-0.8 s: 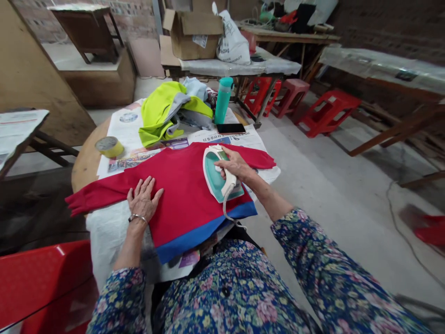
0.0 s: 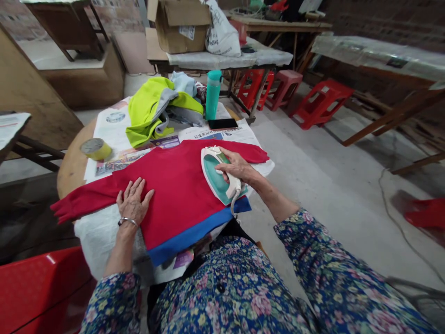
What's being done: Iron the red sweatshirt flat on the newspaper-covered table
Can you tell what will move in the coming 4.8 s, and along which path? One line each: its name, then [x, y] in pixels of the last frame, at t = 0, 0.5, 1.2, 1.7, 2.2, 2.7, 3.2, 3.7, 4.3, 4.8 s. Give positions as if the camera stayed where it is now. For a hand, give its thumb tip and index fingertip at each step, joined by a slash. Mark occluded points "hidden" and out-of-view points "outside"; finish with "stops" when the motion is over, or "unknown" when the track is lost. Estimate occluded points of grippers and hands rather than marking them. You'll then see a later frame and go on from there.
white and teal iron: [222, 175] [223, 180] [218, 173] [215, 154] [236, 190] [230, 165] [218, 164] [202, 155] [229, 161] [239, 198]
left hand: [149, 190]/[146, 179] [190, 179]/[193, 169] [193, 174]/[195, 165] [194, 174]/[195, 165] [195, 175]/[196, 166] [195, 176]/[197, 167] [197, 176]/[200, 167] [198, 178]/[196, 172] [198, 177]/[199, 169] [197, 177]/[199, 168]
right hand: [214, 168]/[211, 149] [213, 173]/[215, 152] [210, 165]/[207, 146] [208, 144]/[208, 132] [233, 187]/[228, 162] [224, 157]/[224, 140] [213, 156]/[210, 139] [201, 153]/[189, 138] [222, 154]/[222, 137] [237, 199]/[233, 175]

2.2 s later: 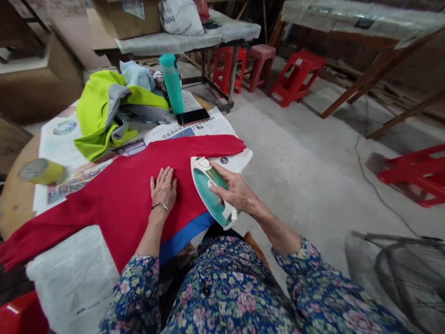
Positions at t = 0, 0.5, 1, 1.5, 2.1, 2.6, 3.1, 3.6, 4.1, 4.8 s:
white and teal iron: [213, 191] [205, 163] [192, 165] [173, 158] [203, 159] [216, 200] [217, 193] [207, 163] [211, 156] [161, 160]
left hand: [172, 179]/[173, 169] [173, 180]/[175, 170] [176, 180]/[178, 169] [177, 182]/[174, 176] [176, 181]/[176, 171] [175, 181]/[176, 171] [174, 180]/[175, 171] [174, 180]/[176, 172] [176, 181]/[176, 172] [176, 182]/[172, 180]
right hand: [208, 189]/[201, 162] [196, 157]/[195, 137] [183, 159]/[179, 139] [170, 157]/[155, 142] [194, 154]/[193, 134] [214, 202]/[208, 175] [214, 196]/[211, 168] [200, 154]/[199, 137] [203, 152]/[200, 131] [165, 160]/[147, 155]

